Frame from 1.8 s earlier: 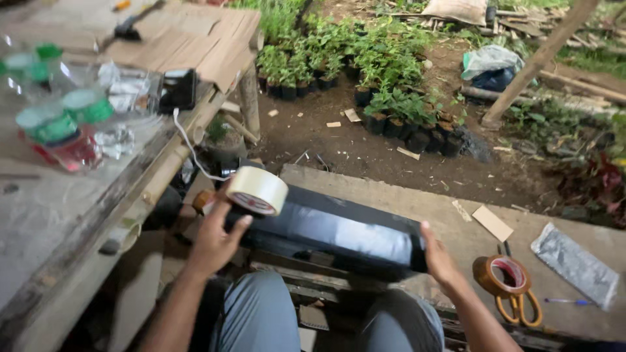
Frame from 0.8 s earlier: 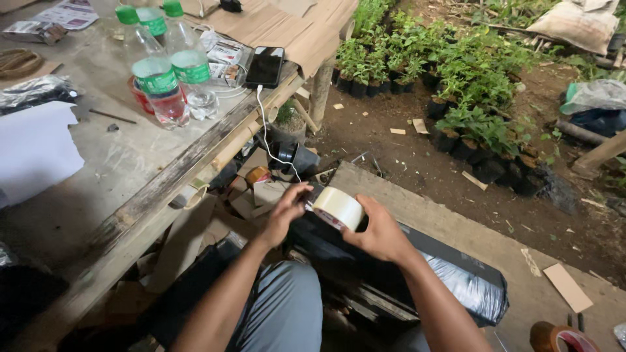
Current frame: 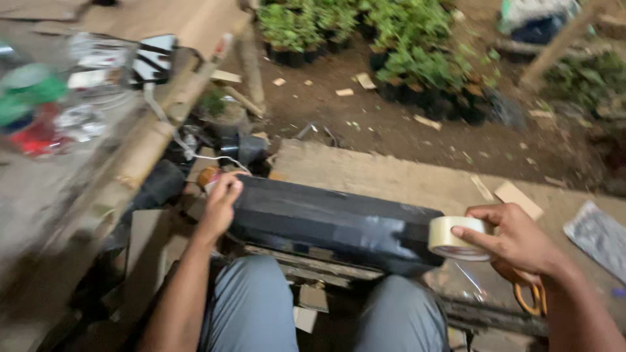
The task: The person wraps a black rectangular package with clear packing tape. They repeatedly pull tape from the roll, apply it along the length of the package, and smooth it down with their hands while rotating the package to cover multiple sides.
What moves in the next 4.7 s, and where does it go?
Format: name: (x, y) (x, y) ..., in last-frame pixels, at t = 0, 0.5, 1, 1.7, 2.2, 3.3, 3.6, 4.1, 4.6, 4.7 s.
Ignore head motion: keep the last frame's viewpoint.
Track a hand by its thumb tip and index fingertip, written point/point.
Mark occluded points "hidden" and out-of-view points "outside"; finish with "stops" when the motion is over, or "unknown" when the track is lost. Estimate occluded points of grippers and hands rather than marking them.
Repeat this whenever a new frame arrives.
black wrapped rectangular package: (335, 227) (334, 228) (339, 225) (338, 223) (336, 220) (378, 228) (378, 224) (373, 228) (370, 215) (369, 216)
clear packing tape roll: (462, 239) (486, 246) (457, 243) (450, 247) (456, 250) (428, 111) (401, 114) (452, 148) (493, 158) (533, 177)
left hand: (238, 183)/(242, 183) (236, 183)/(236, 186) (251, 184)/(242, 163) (440, 252)/(449, 217) (437, 270)/(443, 226) (377, 227)/(395, 101) (378, 220)/(375, 101) (355, 153)/(346, 109) (339, 119)/(338, 122) (339, 122)/(338, 125)
right hand: (455, 229)/(469, 239) (479, 235)/(494, 251) (468, 230)/(466, 236) (449, 231)/(459, 243) (464, 257)/(445, 250) (527, 174)/(456, 141) (517, 169)/(459, 138) (467, 147)/(464, 115) (513, 144)/(498, 131) (557, 137)/(524, 145)

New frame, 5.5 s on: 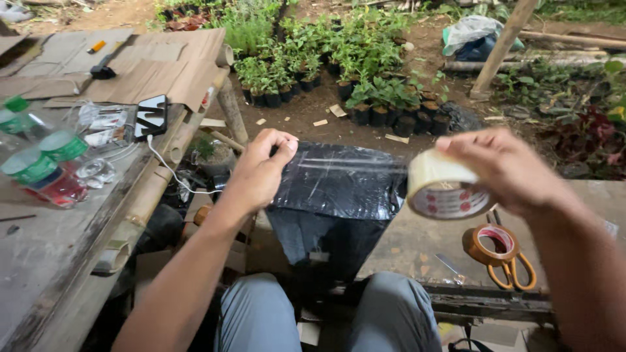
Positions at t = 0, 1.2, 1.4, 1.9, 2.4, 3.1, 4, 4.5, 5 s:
black wrapped rectangular package: (333, 210) (348, 199) (349, 204) (351, 200) (305, 190) (276, 213) (331, 230) (346, 245) (328, 235)
clear packing tape roll: (449, 185) (465, 205) (457, 224) (440, 232) (408, 215) (240, 167) (249, 199) (254, 221) (333, 223)
left hand: (296, 141)/(289, 147) (286, 163)/(296, 136) (286, 171)/(298, 142) (289, 182)/(297, 140) (375, 222)/(377, 161) (189, 192)/(204, 148) (246, 225)/(230, 193) (229, 213)/(235, 207) (234, 211)/(235, 214)
right hand: (446, 143)/(436, 163) (484, 164)/(467, 178) (473, 189)/(458, 199) (461, 199)/(452, 208) (422, 183)/(412, 191) (363, 218)/(347, 224) (294, 201)/(308, 158) (261, 238)/(265, 217) (328, 241)/(337, 221)

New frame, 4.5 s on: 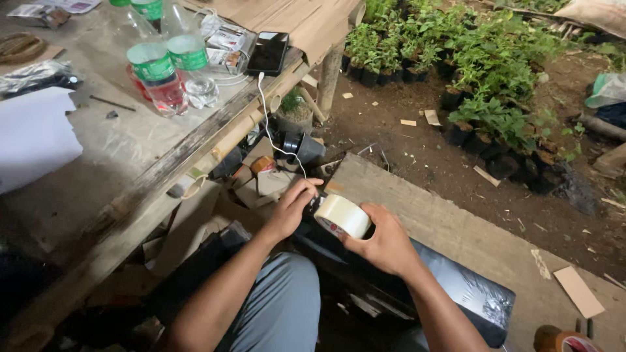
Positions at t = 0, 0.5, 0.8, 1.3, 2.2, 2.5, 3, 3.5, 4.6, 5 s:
black wrapped rectangular package: (406, 274) (390, 254) (386, 256) (372, 259) (381, 259) (392, 257) stops
clear packing tape roll: (342, 217) (424, 259) (543, 325) (541, 335) (519, 326) (517, 328) (536, 324) (541, 342) (532, 327) (537, 305)
left hand: (310, 192)/(318, 188) (317, 191)/(315, 194) (316, 190)/(314, 194) (316, 192)/(315, 194) (367, 233)/(354, 197) outside/(515, 307) (516, 317)/(532, 305) (512, 323)/(526, 325) (505, 318)/(523, 316) (517, 302)/(535, 295)
right hand: (344, 239)/(353, 218) (413, 277)/(427, 258) (529, 316)/(547, 318) (533, 323)/(541, 336) (520, 312)/(519, 322) (515, 308)/(514, 322) (544, 344)/(554, 317) outside/(511, 340) (505, 345)/(506, 340) (527, 331)/(545, 330)

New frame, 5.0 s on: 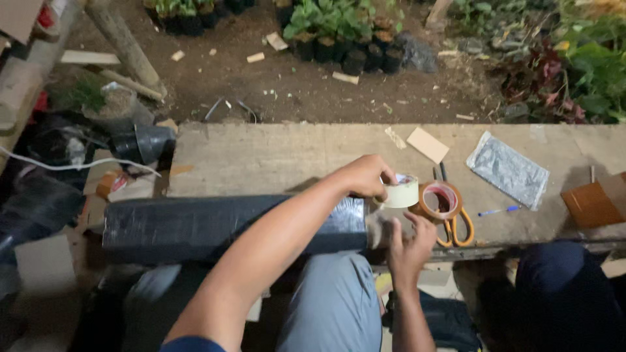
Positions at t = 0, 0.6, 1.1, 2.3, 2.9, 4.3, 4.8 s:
black wrapped rectangular package: (235, 228) (235, 228) (254, 239) (224, 154) (266, 193) (271, 208) (274, 196)
clear packing tape roll: (399, 192) (303, 146) (413, 243) (376, 165) (391, 91) (316, 241) (302, 269)
left hand: (384, 197)/(396, 183) (271, 193)/(282, 167) (97, 309)/(102, 297) (185, 219)/outside (204, 282)/(114, 244) (202, 303)/(178, 264) (245, 281)/(277, 271)
right hand: (394, 221)/(407, 211) (373, 237)/(379, 215) (378, 229)/(372, 212) (364, 167)/(335, 160) (390, 101)/(380, 97) (323, 241)/(309, 232) (300, 283)/(323, 271)

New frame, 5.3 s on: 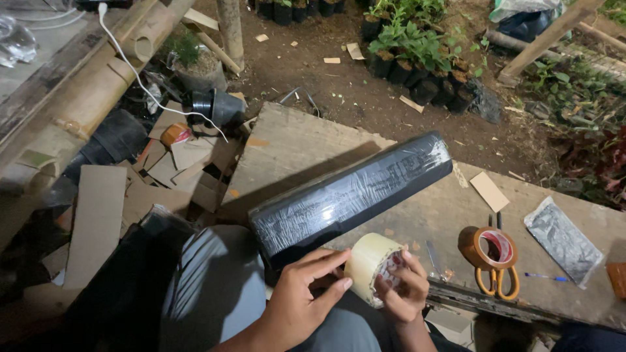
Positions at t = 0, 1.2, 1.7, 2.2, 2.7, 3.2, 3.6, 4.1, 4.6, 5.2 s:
clear packing tape roll: (377, 269) (382, 291) (379, 289) (352, 290) (346, 292) (367, 284) (365, 276) (368, 284) stops
left hand: (348, 285)/(350, 254) (363, 289)/(375, 266) (368, 310)/(373, 269) (353, 310)/(359, 248) (347, 312)/(360, 245) (345, 299)/(363, 267) (351, 277)/(355, 268) (339, 281)/(342, 275) (353, 280)/(353, 255) (346, 278)/(345, 275)
right hand: (373, 275)/(382, 283) (385, 311)/(363, 272) (380, 313)/(358, 266) (378, 292)/(370, 273) (377, 285)/(374, 267) (363, 310)/(373, 276) (352, 308)/(369, 280) (342, 316)/(366, 291) (348, 317)/(374, 290) (359, 302)/(369, 284)

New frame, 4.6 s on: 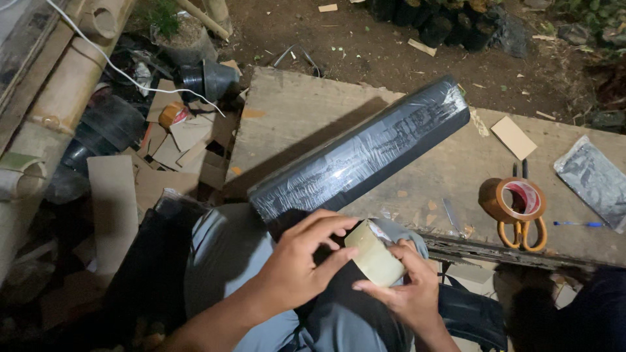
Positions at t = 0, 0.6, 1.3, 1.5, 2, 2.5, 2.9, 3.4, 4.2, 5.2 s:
black wrapped rectangular package: (359, 156) (359, 156) (359, 156) (359, 156) (359, 156) (359, 156) (359, 156) (359, 156) (360, 162) (330, 130)
clear packing tape roll: (375, 252) (372, 251) (363, 266) (344, 284) (335, 276) (318, 252) (321, 246) (321, 248) (326, 253) (287, 206)
left hand: (353, 251)/(352, 224) (347, 248)/(346, 244) (348, 275)/(351, 255) (329, 265)/(329, 254) (280, 209)/(284, 205) (279, 169)/(275, 165) (279, 173)/(275, 171) (282, 176)/(278, 170) (296, 257)/(284, 187) (255, 198)/(247, 130)
right hand: (354, 285)/(380, 256) (364, 270)/(374, 250) (355, 278)/(361, 249) (337, 307)/(354, 263) (323, 302)/(342, 282) (328, 252)/(325, 254) (327, 244)/(328, 249) (329, 246)/(329, 251) (338, 248)/(334, 259) (291, 199)/(288, 206)

